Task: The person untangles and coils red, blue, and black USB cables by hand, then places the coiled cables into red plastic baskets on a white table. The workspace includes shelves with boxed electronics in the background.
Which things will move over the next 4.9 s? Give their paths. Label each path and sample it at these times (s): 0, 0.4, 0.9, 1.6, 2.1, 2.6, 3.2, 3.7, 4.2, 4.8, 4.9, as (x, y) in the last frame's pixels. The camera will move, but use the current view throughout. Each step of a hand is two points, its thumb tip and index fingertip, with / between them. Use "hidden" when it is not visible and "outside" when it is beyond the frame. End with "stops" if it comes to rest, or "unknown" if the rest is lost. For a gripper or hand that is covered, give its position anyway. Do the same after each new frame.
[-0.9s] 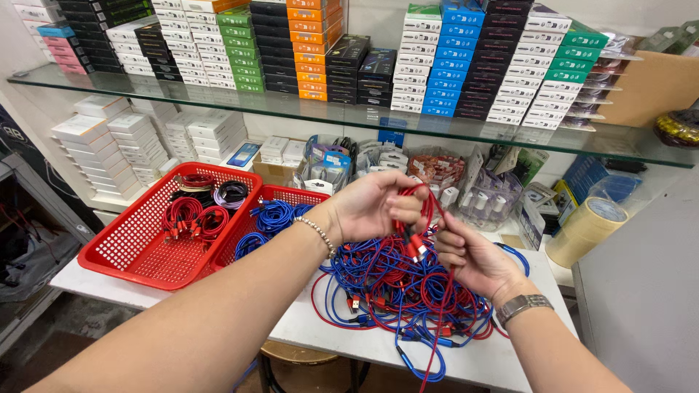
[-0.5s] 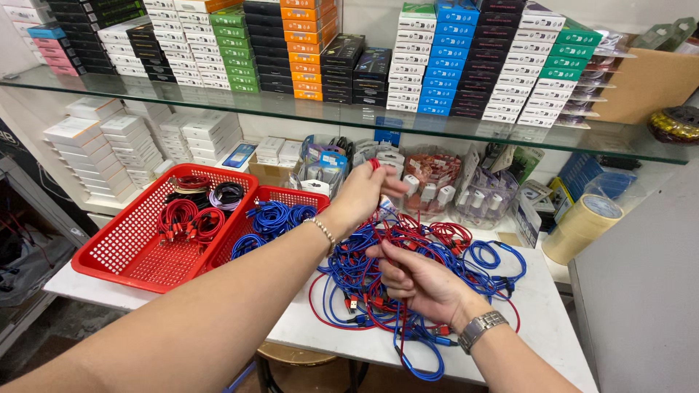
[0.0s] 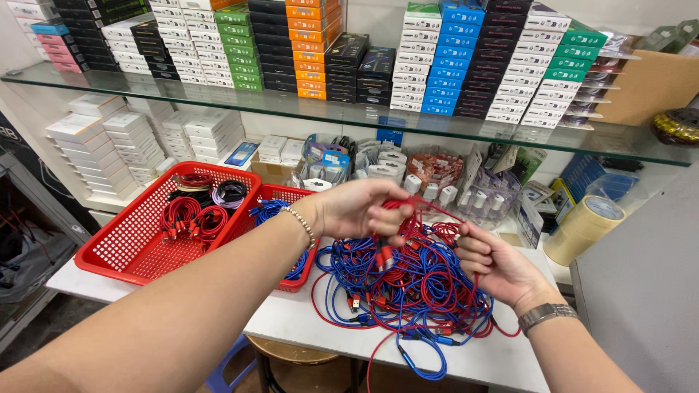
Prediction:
red USB cable: (398, 222) (398, 196) (390, 246) (402, 246) (410, 206) (396, 233) (427, 227) (422, 233) (417, 227) (392, 226) (380, 228)
left hand: (407, 193)/(402, 213) (398, 159)/(414, 160) (406, 234)/(392, 255) (403, 244)/(384, 261) (416, 169)/(429, 186) (399, 210)/(406, 230) (430, 204)/(434, 226) (424, 237)/(427, 230) (405, 228)/(394, 222) (388, 218)/(389, 217) (374, 227)/(375, 222)
right hand: (471, 222)/(467, 232) (397, 245)/(376, 254) (451, 240)/(445, 250) (433, 256)/(417, 266) (420, 257)/(404, 260) (419, 232)/(408, 231) (432, 210)/(434, 216) (446, 222)/(446, 222) (432, 215)/(438, 208) (413, 215)/(397, 220) (393, 217)/(382, 220)

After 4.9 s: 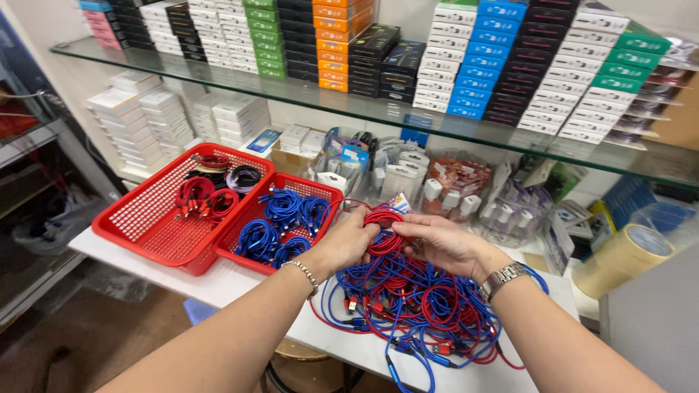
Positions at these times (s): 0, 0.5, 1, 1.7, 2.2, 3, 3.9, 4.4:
red USB cable: (383, 231) (277, 211) (182, 216) (201, 222) (174, 227) stops
loosely looped red USB cable: (458, 249) (458, 249) (458, 249) (458, 249) (458, 249) (458, 249) (500, 256) (558, 240)
left hand: (376, 230)/(379, 225) (258, 212)/(248, 205) (141, 219)/(143, 211) (169, 227)/(170, 227) (181, 197)/(189, 200) (380, 222)/(383, 219) (429, 288)/(415, 269) (452, 248)/(452, 261)
right hand: (395, 223)/(385, 224) (291, 205)/(290, 199) (188, 212)/(193, 206) (206, 226)/(210, 218) (205, 200)/(199, 200) (397, 233)/(391, 223) (500, 258)/(507, 258) (576, 232)/(574, 233)

